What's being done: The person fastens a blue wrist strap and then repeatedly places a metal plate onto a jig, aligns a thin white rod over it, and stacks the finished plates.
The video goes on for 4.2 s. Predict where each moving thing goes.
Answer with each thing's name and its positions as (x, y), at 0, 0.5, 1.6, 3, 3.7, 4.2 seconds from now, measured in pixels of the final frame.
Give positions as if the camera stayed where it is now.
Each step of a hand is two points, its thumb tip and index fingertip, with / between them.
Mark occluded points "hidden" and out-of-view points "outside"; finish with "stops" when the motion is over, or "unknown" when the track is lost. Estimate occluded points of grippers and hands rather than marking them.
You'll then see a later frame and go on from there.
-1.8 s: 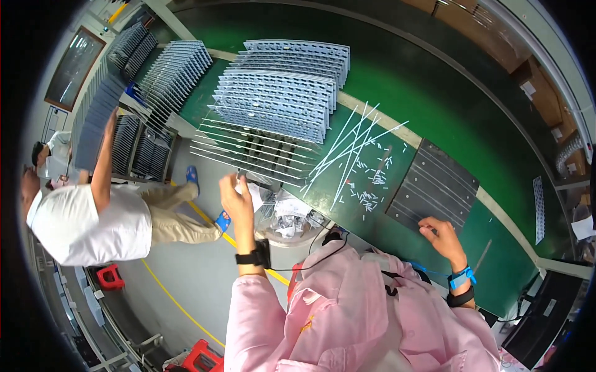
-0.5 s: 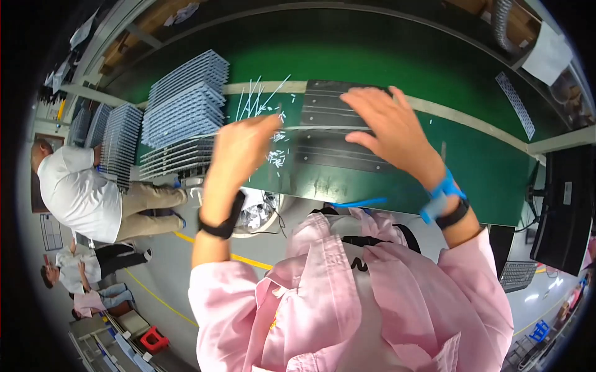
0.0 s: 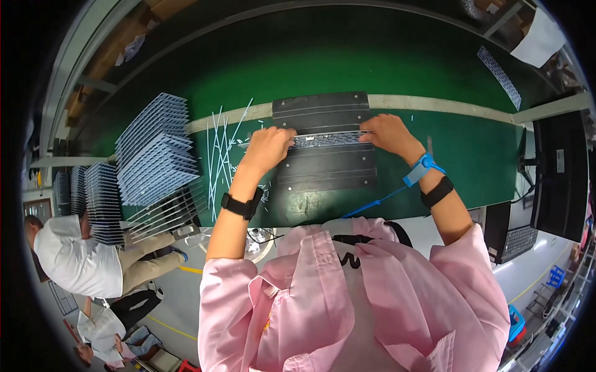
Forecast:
white perforated keyboard plate: (326, 139) (326, 145) (317, 135) (305, 139) (322, 79) (287, 88)
left hand: (293, 142)/(293, 137) (294, 151)/(294, 144) (286, 134)/(281, 124) (270, 141)/(268, 132) (262, 90)/(255, 87) (303, 110)/(309, 118)
right hand: (360, 138)/(365, 131) (363, 148)/(365, 140) (354, 130)/(358, 127) (340, 132)/(347, 127) (355, 69)/(367, 74) (336, 81)/(344, 90)

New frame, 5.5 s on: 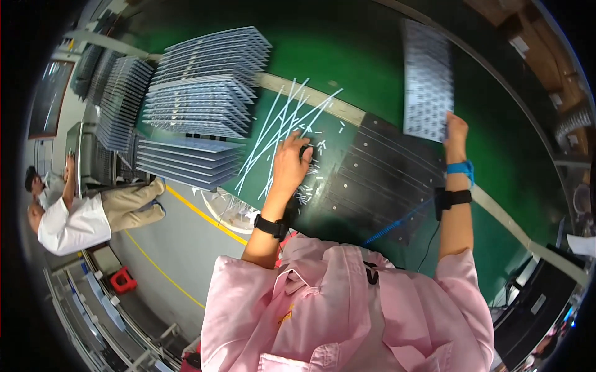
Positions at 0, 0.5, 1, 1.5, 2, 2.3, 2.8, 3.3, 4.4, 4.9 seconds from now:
white perforated keyboard plate: (427, 82) (543, 213) stops
white perforated keyboard plate: (182, 178) (187, 176) (201, 189) (394, 186) (390, 182) (389, 185) (389, 167) (386, 174) (392, 182) (391, 159)
left hand: (310, 144)/(306, 147) (169, 184)/(168, 175) (168, 189)/(170, 186) (384, 181)/(391, 176) (370, 174)/(372, 168) (368, 177)/(369, 171) (374, 154)/(370, 142) (364, 157)/(360, 149) (367, 169)/(368, 160) (376, 139)/(374, 124)
right hand: (444, 111)/(442, 114) (479, 127)/(478, 124) (508, 213)/(502, 204) (414, 198)/(421, 197) (414, 197)/(421, 198) (413, 199)/(420, 200) (415, 176)/(425, 173) (415, 185)/(425, 183) (427, 199)/(434, 198) (429, 159)/(433, 154)

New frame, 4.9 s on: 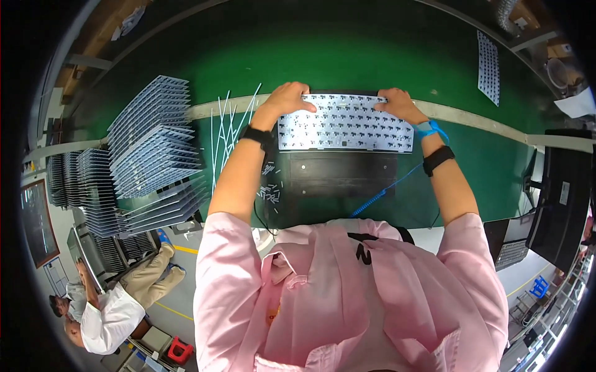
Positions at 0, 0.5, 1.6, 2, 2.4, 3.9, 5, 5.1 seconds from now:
white perforated keyboard plate: (345, 123) (396, 89) (326, 133) (329, 133) (329, 122) (411, 43) stops
white perforated keyboard plate: (166, 223) (166, 223) (166, 223) (166, 223) (166, 223) (166, 227) (281, 177) (335, 162)
left hand: (315, 111)/(308, 98) (267, 148)/(266, 146) (290, 143)/(292, 133) (293, 144)/(289, 136) (297, 108)/(294, 98) (163, 229)/(156, 220) (283, 171)/(298, 158) (324, 151)/(336, 141)
right hand: (378, 104)/(381, 97) (460, 132)/(467, 131) (362, 144)/(370, 142) (367, 142)/(377, 140) (358, 108)/(363, 98) (429, 48)/(433, 41) (351, 163)/(352, 148) (358, 152)/(361, 145)

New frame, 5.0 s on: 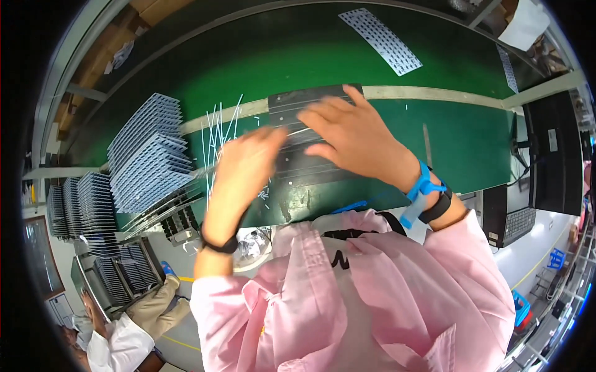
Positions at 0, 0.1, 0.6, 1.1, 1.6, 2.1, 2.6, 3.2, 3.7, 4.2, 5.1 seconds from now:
white perforated keyboard plate: (256, 149) (306, 136) (319, 136) (318, 132) (317, 127) (340, 103) (296, 140) (298, 144) (298, 125) (300, 110) (389, 44)
left hand: (261, 153)/(273, 139) (297, 133)/(307, 123) (297, 141)/(293, 134) (293, 138)/(290, 130) (284, 124)/(278, 114) (236, 176)/(233, 173) (267, 142)/(267, 125) (268, 148)/(264, 144) (272, 122)/(265, 113) (277, 108)/(273, 99) (163, 236)/(156, 226)
right hand: (317, 130)/(315, 116) (330, 132)/(331, 125) (346, 130)/(352, 127) (351, 126)/(356, 121) (356, 116)/(362, 106) (392, 110)/(403, 106) (328, 129)/(338, 125) (328, 137)/(336, 133) (327, 110)/(333, 103) (334, 93)/(340, 88) (402, 55)/(403, 52)

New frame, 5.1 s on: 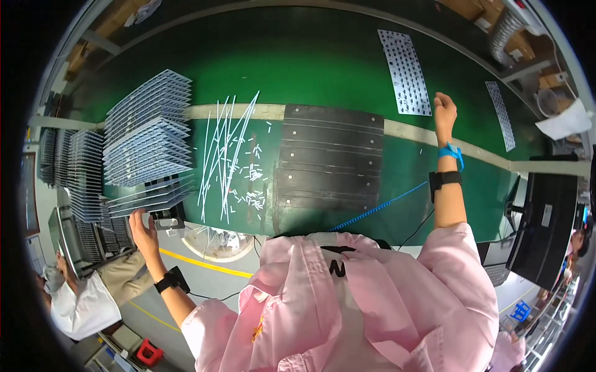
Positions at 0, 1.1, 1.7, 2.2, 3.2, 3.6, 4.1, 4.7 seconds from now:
white perforated keyboard plate: (152, 210) (332, 155) (321, 157) (279, 133) (286, 132) (313, 164) (302, 162) (303, 156)
left hand: (148, 219)/(142, 208) (302, 151)/(300, 142) (287, 154)/(286, 146) (238, 133)/(237, 124) (260, 138)/(257, 133) (287, 162)/(283, 158) (275, 162)/(271, 153) (278, 161)/(272, 146)
right hand: (437, 98)/(439, 95) (366, 156)/(372, 155) (351, 158)/(357, 155) (315, 135)/(322, 132) (322, 138)/(325, 135) (345, 165)/(349, 164) (331, 160)/(336, 159) (334, 151)/(340, 148)

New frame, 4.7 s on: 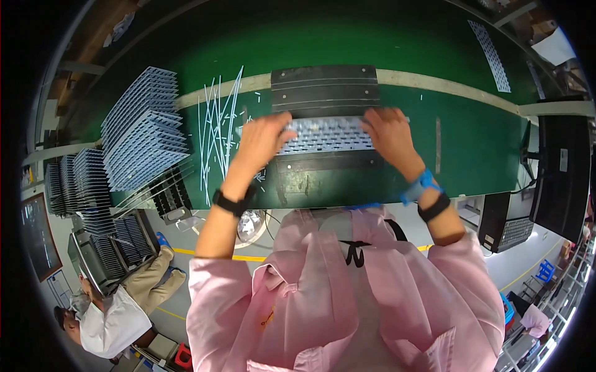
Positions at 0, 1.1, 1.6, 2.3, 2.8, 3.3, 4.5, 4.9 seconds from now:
white perforated keyboard plate: (326, 135) (314, 127) (296, 147) (301, 125) (297, 138) (301, 128) (402, 30) (392, 22)
left hand: (297, 145)/(287, 127) (221, 186)/(218, 184) (253, 147)/(252, 136) (267, 121)/(268, 111) (261, 141)/(252, 131) (266, 118)/(261, 106) (183, 197)/(174, 176) (143, 207)/(135, 197)
right hand: (365, 125)/(371, 121) (381, 129)/(391, 129) (341, 135)/(351, 134) (332, 100)/(338, 97) (344, 129)/(352, 125) (333, 102)/(340, 96) (425, 52)/(429, 49) (412, 66)/(405, 64)

